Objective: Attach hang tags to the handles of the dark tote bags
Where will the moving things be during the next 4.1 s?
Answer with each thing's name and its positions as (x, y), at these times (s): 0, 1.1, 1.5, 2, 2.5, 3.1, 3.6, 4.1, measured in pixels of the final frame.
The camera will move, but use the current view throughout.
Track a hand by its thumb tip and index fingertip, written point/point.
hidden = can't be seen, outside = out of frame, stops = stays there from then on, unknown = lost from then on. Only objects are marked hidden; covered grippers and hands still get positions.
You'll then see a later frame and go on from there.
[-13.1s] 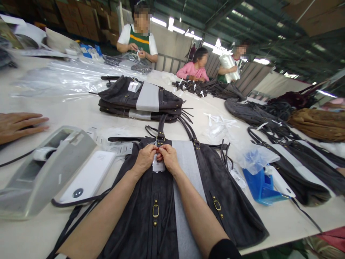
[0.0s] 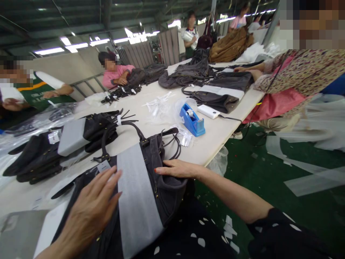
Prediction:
dark tote bag with grey band: (127, 198) (124, 212) (123, 212) (126, 206) (131, 202) (134, 201) (133, 199) (131, 198)
right hand: (158, 172)/(158, 171) (155, 165)/(159, 167) (167, 156)/(169, 154) (170, 152)/(170, 152) (179, 157)/(178, 159) (194, 189)/(192, 187) (192, 197)/(179, 187) (189, 169)/(182, 168)

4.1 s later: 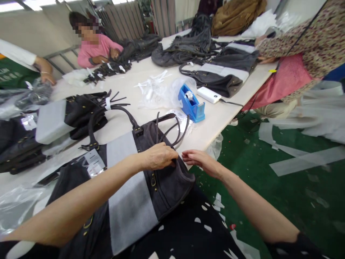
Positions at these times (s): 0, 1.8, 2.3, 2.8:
dark tote bag with grey band: (125, 191) (132, 184) (109, 204) (137, 178)
left hand: (174, 165)/(173, 163) (84, 195)/(87, 187) (58, 210)/(77, 206) (77, 219)/(70, 222)

